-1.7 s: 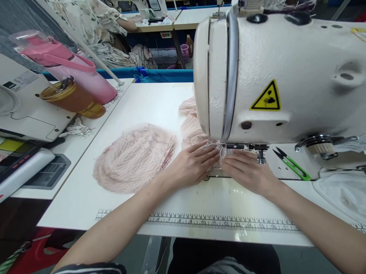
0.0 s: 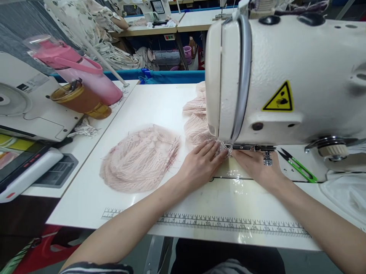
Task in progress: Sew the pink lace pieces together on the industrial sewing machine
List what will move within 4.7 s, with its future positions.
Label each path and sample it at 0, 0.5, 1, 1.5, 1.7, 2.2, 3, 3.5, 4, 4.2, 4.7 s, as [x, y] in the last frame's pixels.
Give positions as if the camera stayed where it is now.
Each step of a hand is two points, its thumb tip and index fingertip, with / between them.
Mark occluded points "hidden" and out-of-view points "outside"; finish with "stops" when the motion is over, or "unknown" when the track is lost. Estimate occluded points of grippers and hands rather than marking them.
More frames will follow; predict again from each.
pink lace piece: [141, 158] [141, 158] [141, 158] [141, 158] [141, 158] [141, 158] [141, 158] [146, 157] [47, 150] [174, 187] [221, 194]
left hand: [219, 161]/[226, 151] [219, 161]/[225, 153] [219, 161]/[225, 152] [219, 160]/[224, 151] [220, 160]/[224, 150] [220, 160]/[223, 149] [198, 151]/[199, 150] [154, 160]/[159, 164] outside/[14, 150] [178, 162]/[178, 168] [233, 177]/[234, 164]
right hand: [236, 156]/[229, 152] [237, 158]/[229, 154] [234, 161]/[231, 157] [234, 160]/[231, 154] [234, 160]/[230, 152] [235, 158]/[233, 148] [241, 159]/[240, 150] [240, 159]/[241, 152] [241, 157]/[241, 152] [242, 153]/[241, 150] [247, 155]/[236, 154]

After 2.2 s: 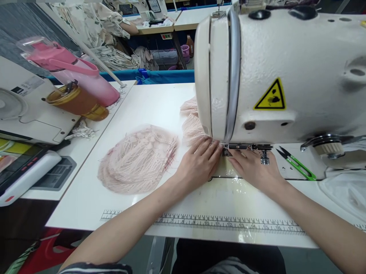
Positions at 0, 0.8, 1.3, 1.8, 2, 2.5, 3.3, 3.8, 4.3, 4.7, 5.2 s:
pink lace piece: [139, 159] [139, 159] [144, 158] [38, 154] [171, 188] [219, 194] [212, 180] [213, 180] [211, 180] [214, 182] [229, 146]
left hand: [218, 160]/[221, 149] [196, 151]/[197, 150] [151, 161]/[156, 165] outside/[1, 156] [172, 164]/[172, 169] [231, 177]/[232, 163] [224, 169]/[229, 154] [224, 168]/[229, 154] [224, 169]/[229, 154] [221, 167]/[226, 159] [285, 189]/[298, 174]
right hand: [233, 158]/[231, 148] [239, 159]/[238, 149] [238, 159]/[239, 152] [239, 156]/[239, 151] [240, 152]/[239, 149] [245, 154]/[234, 153] [238, 154]/[230, 153] [239, 157]/[229, 150] [239, 156]/[232, 151] [234, 159]/[229, 158] [231, 168]/[223, 167]

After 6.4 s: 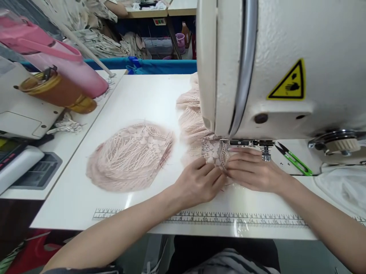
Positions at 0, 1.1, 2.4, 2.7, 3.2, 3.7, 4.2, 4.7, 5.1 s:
pink lace piece: [206, 152] [202, 148] [201, 141] [199, 137] [198, 136] [199, 134] stops
left hand: [222, 171]/[216, 180] [216, 174]/[222, 167] [214, 166]/[219, 161] [210, 162]/[215, 157] [210, 159]/[215, 159] [217, 164]/[222, 150] [221, 162]/[225, 151] [222, 166]/[225, 160] [218, 164]/[222, 159]
right hand: [232, 173]/[231, 177] [235, 166]/[226, 172] [230, 165]/[222, 169] [227, 164]/[221, 169] [229, 160]/[220, 163] [235, 156]/[226, 156] [237, 151]/[231, 154] [236, 155]/[228, 152] [235, 153]/[227, 153]

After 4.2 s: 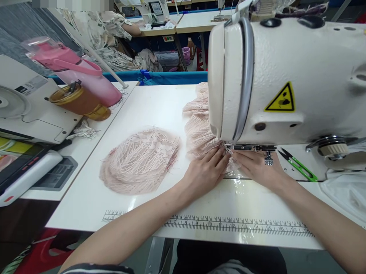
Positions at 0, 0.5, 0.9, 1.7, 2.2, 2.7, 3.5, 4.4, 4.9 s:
pink lace piece: [205, 139] [206, 140] [206, 139] [218, 151] [218, 154] [216, 154] [216, 152] [205, 140] [204, 140]
left hand: [226, 166]/[230, 156] [227, 170]/[229, 164] [223, 168]/[226, 163] [218, 160]/[220, 163] [228, 169]/[232, 160] [218, 162]/[227, 156] [220, 162]/[220, 166] [226, 170]/[232, 159] [219, 166]/[227, 156]
right hand: [241, 156]/[235, 158] [240, 160]/[233, 156] [239, 158]/[231, 157] [231, 162]/[234, 167] [229, 167]/[231, 167] [231, 168]/[232, 167] [234, 170]/[235, 172] [237, 166]/[231, 171] [230, 170]/[224, 175]

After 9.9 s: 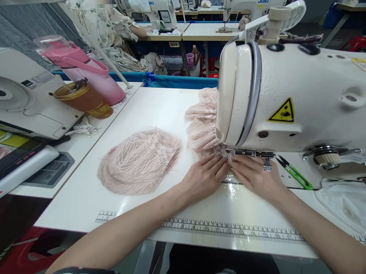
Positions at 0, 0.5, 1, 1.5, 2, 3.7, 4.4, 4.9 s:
pink lace piece: [140, 161] [140, 161] [140, 161] [140, 161] [140, 161] hidden [209, 188] [206, 172]
right hand: [234, 167]/[231, 164] [231, 170]/[228, 163] [231, 166]/[230, 158] [232, 167]/[231, 159] [233, 165]/[232, 154] [241, 159]/[241, 155] [249, 166]/[232, 169] [242, 162]/[231, 159]

